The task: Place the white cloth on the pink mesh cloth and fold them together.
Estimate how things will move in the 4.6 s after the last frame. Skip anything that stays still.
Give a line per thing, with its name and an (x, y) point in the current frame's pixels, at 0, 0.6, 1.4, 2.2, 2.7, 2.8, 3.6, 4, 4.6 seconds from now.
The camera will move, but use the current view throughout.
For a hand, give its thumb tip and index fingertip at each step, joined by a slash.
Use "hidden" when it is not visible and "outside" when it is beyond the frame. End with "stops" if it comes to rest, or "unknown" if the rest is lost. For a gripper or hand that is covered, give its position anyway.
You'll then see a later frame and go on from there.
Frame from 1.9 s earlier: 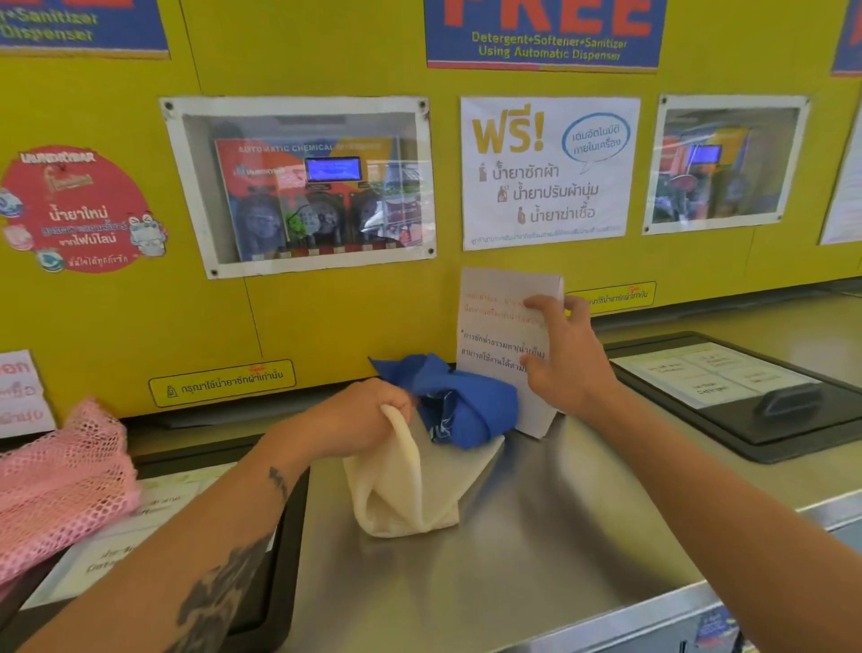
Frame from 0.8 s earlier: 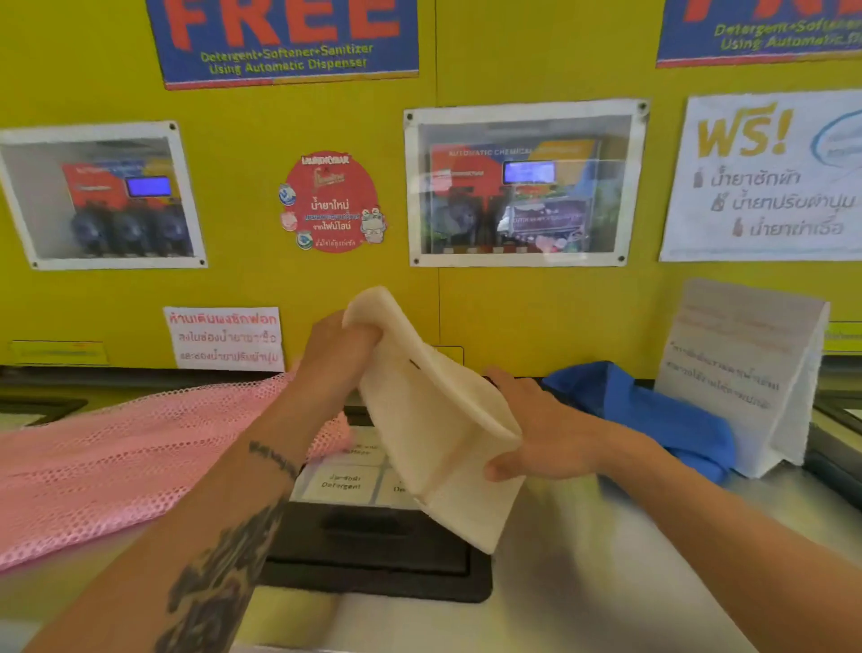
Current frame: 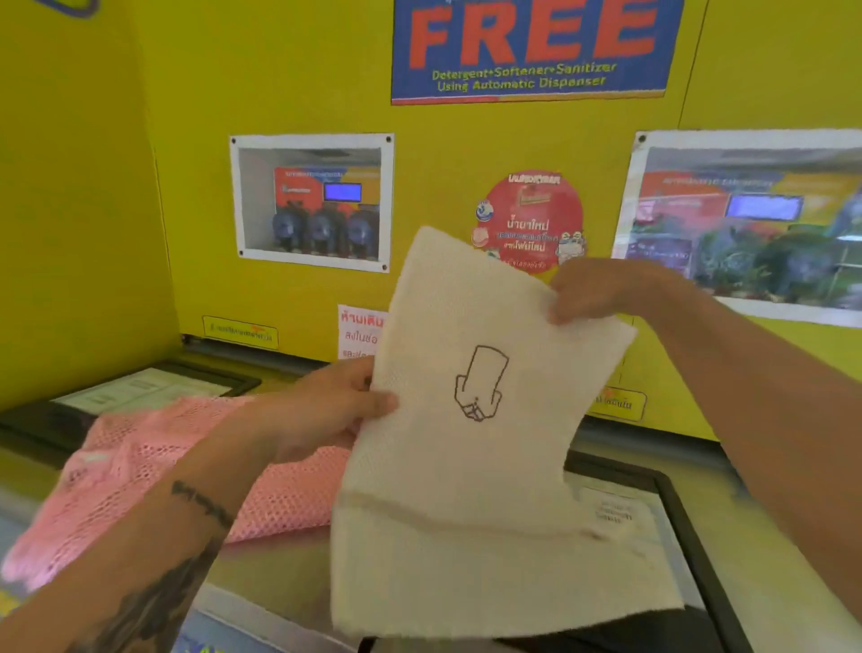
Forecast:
white cloth with shirt drawing: (485, 444) (339, 467) (309, 455) (343, 473) (350, 469) (340, 476) (290, 463) (409, 474) (474, 559)
pink mesh cloth: (175, 464) (175, 464) (175, 464) (175, 464) (192, 634) (189, 643) (192, 592) (367, 595) outside
left hand: (402, 405)/(419, 380) (310, 369)/(318, 339) (229, 452)/(240, 435) (185, 559)/(240, 499) outside/(157, 539) outside/(154, 531) (164, 603)/(176, 555) (289, 627)/(318, 568) outside
right hand: (554, 317)/(563, 316) (460, 424)/(463, 420) (439, 434)/(431, 420) (406, 533)/(396, 509) outside/(244, 595) (248, 626)/(232, 594) (239, 596)/(218, 559) (455, 586)/(426, 573) outside

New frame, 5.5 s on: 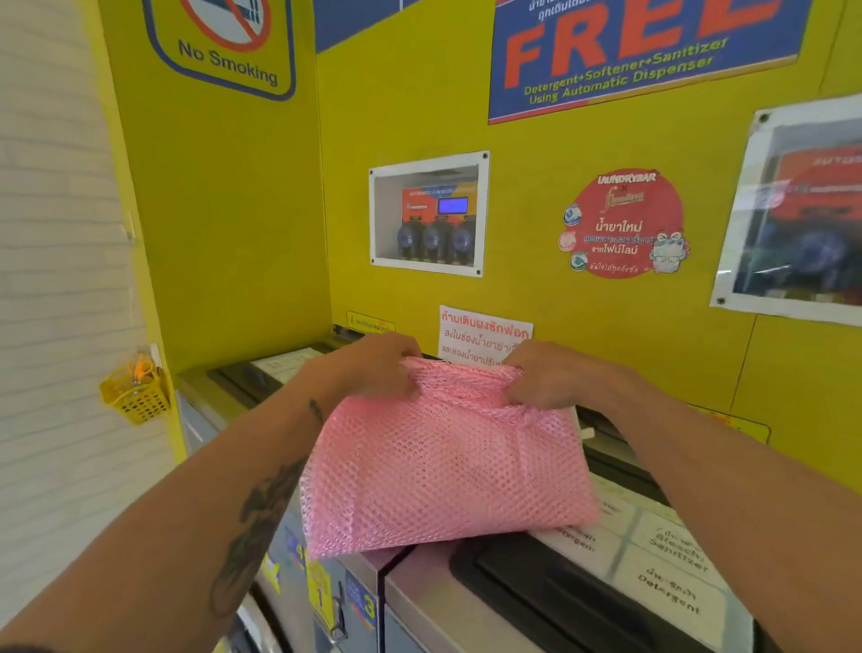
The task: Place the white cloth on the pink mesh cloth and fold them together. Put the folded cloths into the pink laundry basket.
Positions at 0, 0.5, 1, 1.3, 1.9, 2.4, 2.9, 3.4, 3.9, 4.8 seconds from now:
white cloth with shirt drawing: (579, 431) (344, 383) (473, 465) (453, 479) (437, 468) (497, 452) (398, 474) (350, 498) (324, 636) outside
pink mesh cloth: (444, 464) (442, 452) (421, 443) (403, 455) (395, 454) (428, 432) (402, 434) (380, 450) (317, 529) outside
left hand: (418, 386)/(422, 360) (434, 439)/(431, 414) (386, 424)/(412, 397) (390, 426)/(398, 415) (370, 411)/(381, 403) (386, 428)/(393, 401) (358, 390)/(351, 377) (343, 428)/(338, 385) (253, 481)/(229, 449) outside
right hand: (487, 398)/(475, 361) (473, 390)/(453, 376) (473, 389)/(456, 374) (441, 435)/(434, 392) (428, 425)/(420, 377) (471, 419)/(484, 391) (453, 420)/(479, 409) (405, 432)/(434, 387) (372, 497)/(357, 415) outside

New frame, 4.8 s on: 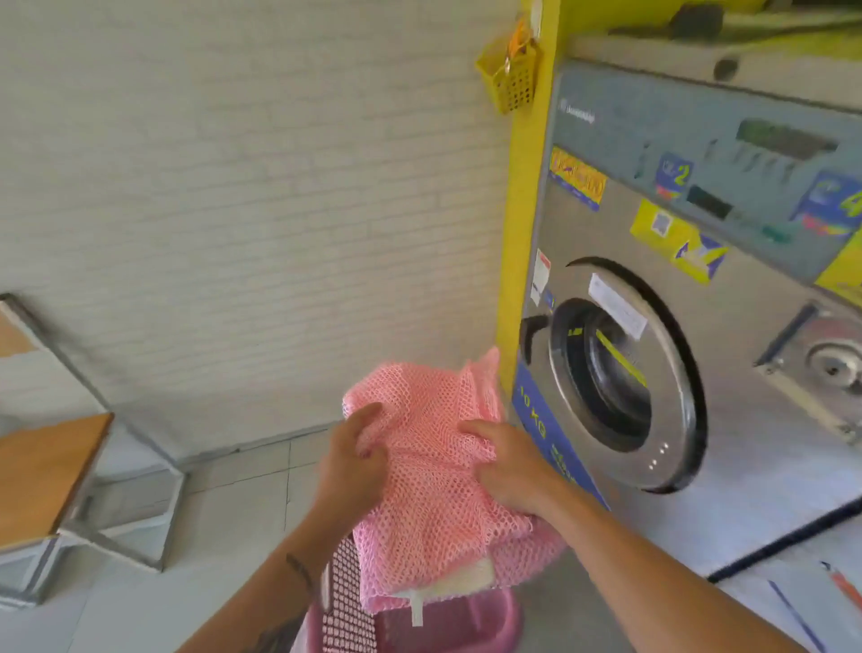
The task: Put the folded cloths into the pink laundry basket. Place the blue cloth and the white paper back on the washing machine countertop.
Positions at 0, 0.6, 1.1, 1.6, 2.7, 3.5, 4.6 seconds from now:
white cloth with shirt drawing: (451, 583) (398, 639) (383, 599) hidden hidden hidden hidden
pink mesh cloth: (434, 482) (389, 566) (398, 578) (398, 578) hidden hidden hidden
left hand: (372, 456)/(376, 416) (373, 555)/(370, 533) (373, 534)/(384, 527) (466, 449)/(489, 448) unknown
right hand: (480, 475)/(453, 430) (417, 577)/(409, 543) (436, 555)/(437, 529) (549, 503)/(557, 454) unknown

